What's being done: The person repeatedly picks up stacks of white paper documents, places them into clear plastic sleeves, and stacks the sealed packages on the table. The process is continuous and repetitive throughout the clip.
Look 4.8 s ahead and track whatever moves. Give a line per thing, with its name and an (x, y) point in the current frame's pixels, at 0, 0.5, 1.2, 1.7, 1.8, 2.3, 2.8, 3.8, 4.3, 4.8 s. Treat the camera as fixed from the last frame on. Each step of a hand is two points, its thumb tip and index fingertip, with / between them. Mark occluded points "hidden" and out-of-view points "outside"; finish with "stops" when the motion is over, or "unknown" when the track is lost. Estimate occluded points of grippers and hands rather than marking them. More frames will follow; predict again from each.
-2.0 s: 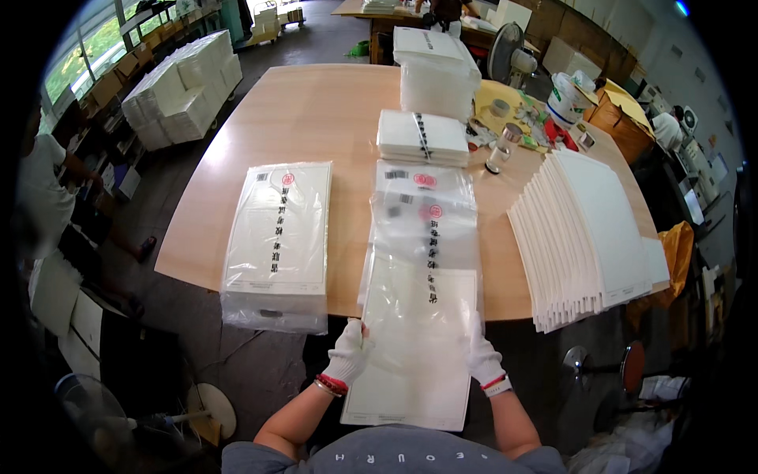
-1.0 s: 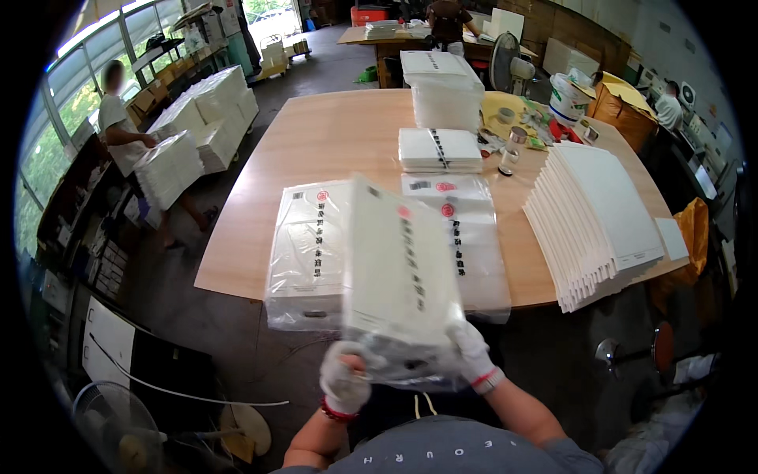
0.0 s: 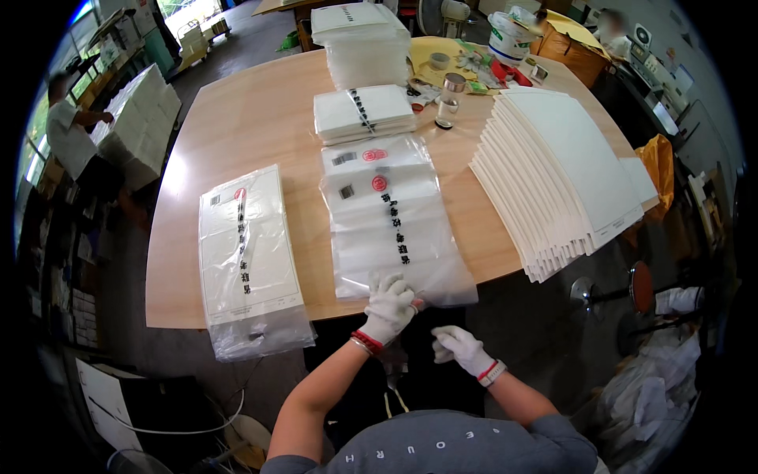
clear printed plastic sleeve: (393, 233) (390, 230) (424, 253) (399, 264) (399, 264) (399, 264) (418, 257) (401, 333) (392, 324) (241, 242)
white paper document stack: (572, 154) (572, 154) (585, 168) (567, 236) (550, 261) (543, 255) (457, 287) (403, 336) (392, 310) (243, 231)
left hand: (417, 302)/(409, 300) (384, 225)/(387, 220) (424, 272)/(419, 235) (539, 295)/(540, 291) (516, 318)/(516, 300) (450, 283)/(442, 249) (496, 304)/(506, 287) (365, 419)/(361, 410) (376, 398)/(375, 400) (210, 326)/(215, 325)
right hand: (440, 333)/(434, 330) (439, 273)/(448, 263) (589, 243)/(608, 217) (561, 329)/(566, 319) (602, 310)/(598, 302) (515, 326)/(535, 303) (477, 321)/(485, 300) (464, 401)/(468, 373) (490, 359)/(485, 346) (306, 321)/(301, 322)

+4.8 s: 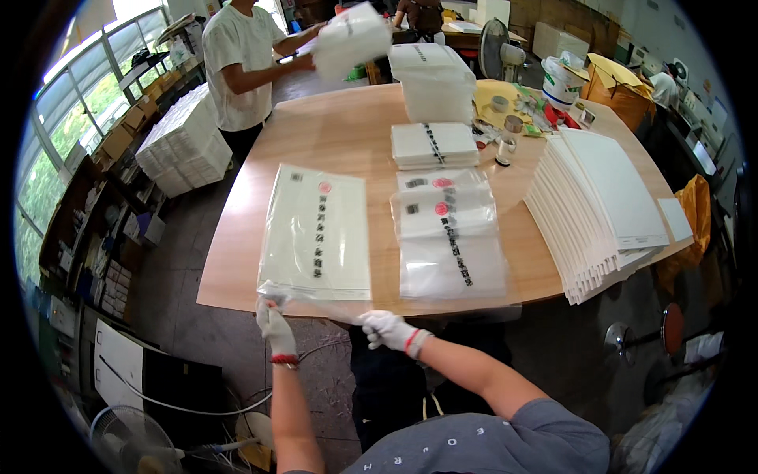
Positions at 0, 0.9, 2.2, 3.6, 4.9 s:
clear printed plastic sleeve: (319, 241) (315, 264) stops
white paper document stack: (319, 233) (315, 255) stops
clear printed plastic sleeve: (450, 246) (475, 231) (510, 245) (458, 252) (460, 336)
white paper document stack: (616, 187) (616, 187) (623, 193) (503, 325) (457, 340)
left hand: (272, 311)/(277, 310) (475, 332)/(471, 324) (477, 273)/(481, 246) (507, 292)/(511, 273) (405, 413)/(403, 405)
right hand: (367, 318)/(361, 319) (499, 348)/(492, 346) (624, 241)/(633, 214) (520, 350)/(522, 337) (500, 405)/(510, 378)

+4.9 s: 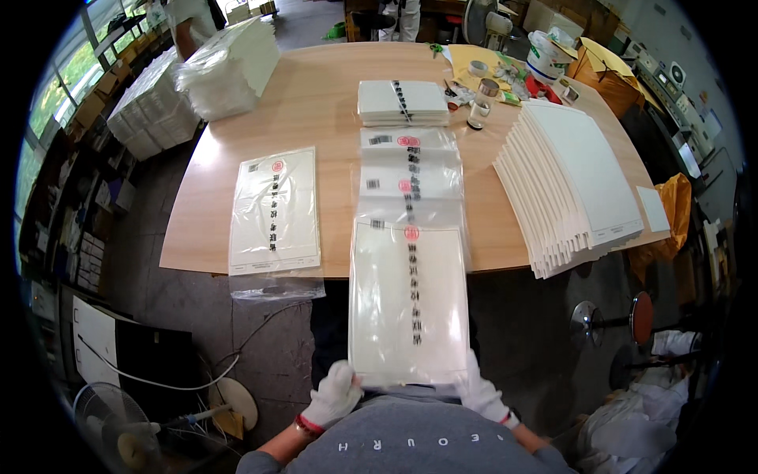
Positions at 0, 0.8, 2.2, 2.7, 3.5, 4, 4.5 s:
clear printed plastic sleeve: (410, 302) (346, 227) (272, 223) stops
white paper document stack: (410, 306) (346, 213) (272, 213) stops
clear printed plastic sleeve: hidden hidden (405, 218) (398, 225) (410, 219) (416, 217) (422, 214)
left hand: (357, 380)/(355, 371) (299, 327)/(302, 332) (376, 202)/(376, 191) (392, 221)/(394, 213) (389, 211)/(388, 213) (382, 241)/(383, 241) (377, 217)/(383, 219)
right hand: (455, 377)/(466, 348) (403, 284)/(391, 273) (455, 302)/(450, 299) (463, 306)/(458, 302) (447, 293)/(441, 292) (416, 243)/(415, 244) (435, 251)/(444, 253)

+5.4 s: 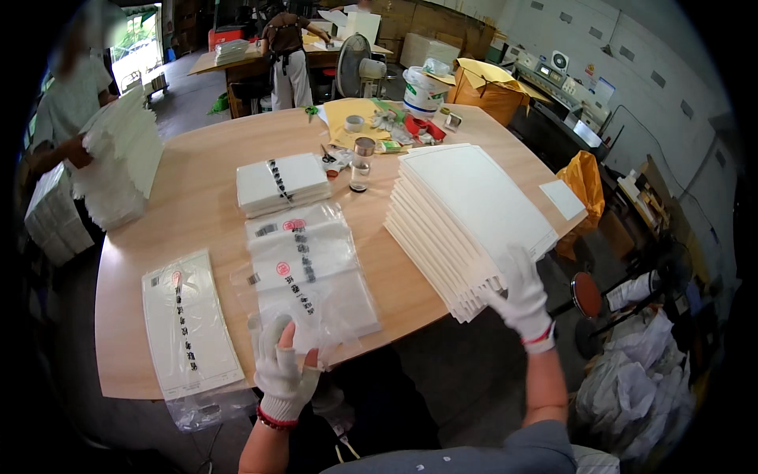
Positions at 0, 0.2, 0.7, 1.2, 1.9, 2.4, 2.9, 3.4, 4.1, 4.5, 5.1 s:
clear printed plastic sleeve: (302, 306) (305, 306) (305, 306) (305, 306) (347, 300) (313, 285) (321, 310) (337, 372) (184, 316) (190, 335) (190, 335)
white paper document stack: (486, 207) (479, 205) (462, 287) (435, 309) (380, 332) (346, 366) (344, 381) (334, 369) (180, 303) (187, 324) (187, 324)
left hand: (306, 350)/(294, 325) (346, 375)/(346, 355) (443, 346)/(440, 330) (403, 408)/(404, 374) (401, 347)/(401, 335) (281, 336)/(273, 321) (300, 403)/(293, 399) (322, 464)/(323, 455) (164, 408)/(171, 410) (223, 426)/(223, 425) (338, 335)/(330, 330)
right hand: (488, 290)/(505, 255) (498, 279)/(506, 246) (497, 380)/(493, 366) (426, 367)/(426, 345) (396, 357)/(400, 340) (374, 313)/(378, 286) (393, 376)/(393, 349) (420, 433)/(412, 423) (267, 396)/(258, 382) (293, 402)/(288, 398) (380, 389)/(374, 386)

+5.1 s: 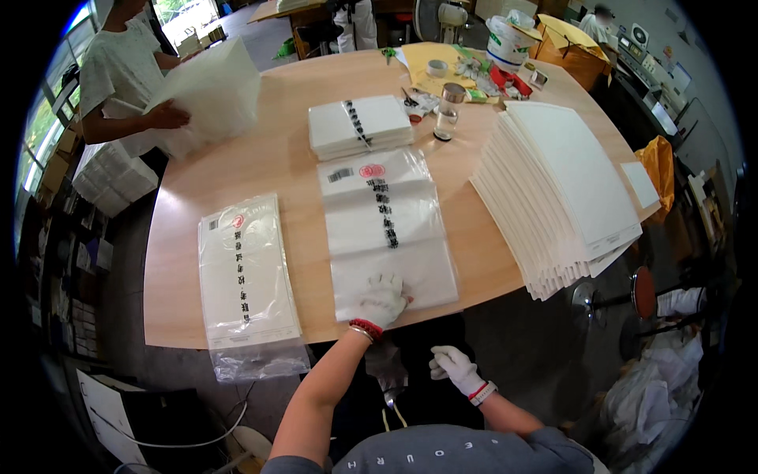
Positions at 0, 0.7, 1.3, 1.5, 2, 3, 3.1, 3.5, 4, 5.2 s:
clear printed plastic sleeve: (386, 235) (386, 233) (390, 254) (404, 262) (388, 282) (382, 263) (385, 262) (391, 262) (393, 290) (248, 277)
white paper document stack: (574, 169) (574, 169) (574, 169) (581, 175) (565, 234) (468, 304) (453, 303) (407, 301) (404, 344) (246, 262)
left hand: (406, 294)/(399, 287) (362, 237)/(365, 237) (396, 270)/(392, 244) (396, 278)/(393, 252) (519, 300)/(537, 297) (412, 235)/(417, 230) (466, 287)/(466, 274) (420, 313)/(425, 297) (356, 359)/(347, 354) (221, 361)/(224, 361)
right hand: (439, 356)/(433, 351) (433, 287)/(441, 280) (474, 314)/(470, 303) (575, 260)/(599, 219) (557, 326)/(560, 312) (497, 350)/(496, 338) (474, 338)/(479, 325) (449, 275)/(458, 254) (458, 343)/(466, 308) (325, 345)/(313, 339)

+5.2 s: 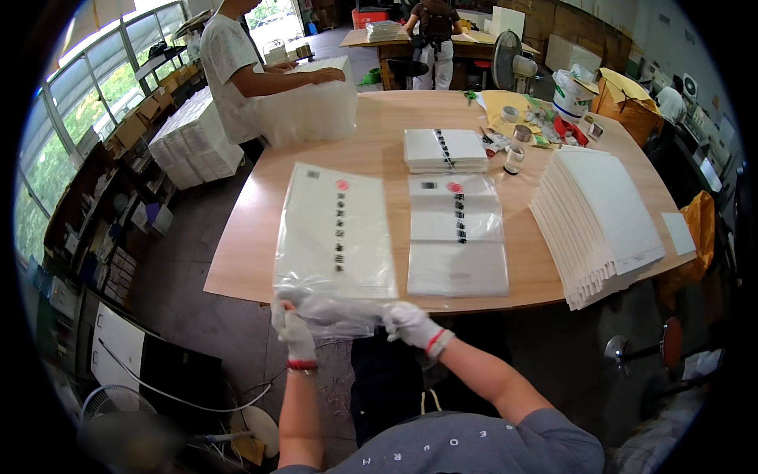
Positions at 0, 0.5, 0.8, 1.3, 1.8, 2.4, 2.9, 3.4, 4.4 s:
clear printed plastic sleeve: (457, 235) (457, 235) (449, 235) (453, 232) (456, 231) (471, 235) (471, 235) (454, 242) (455, 256)
white paper document stack: (614, 204) (614, 204) (614, 204) (614, 204) (614, 204) (611, 203) (571, 287) (572, 281) (454, 324)
left hand: (290, 310)/(293, 310) (395, 344)/(397, 339) (455, 273)/(451, 267) (435, 223)/(437, 225) (472, 232)/(472, 220) (514, 293)/(519, 279) (531, 325)/(535, 286) (474, 245)/(466, 222) (415, 310)/(411, 304)
right hand: (389, 314)/(378, 309) (441, 351)/(436, 351) (485, 341)/(479, 338) (480, 282)/(486, 281) (446, 288)/(447, 277) (627, 249)/(630, 237) (621, 304)/(612, 301) (557, 324)/(566, 312) (505, 315)/(512, 285)

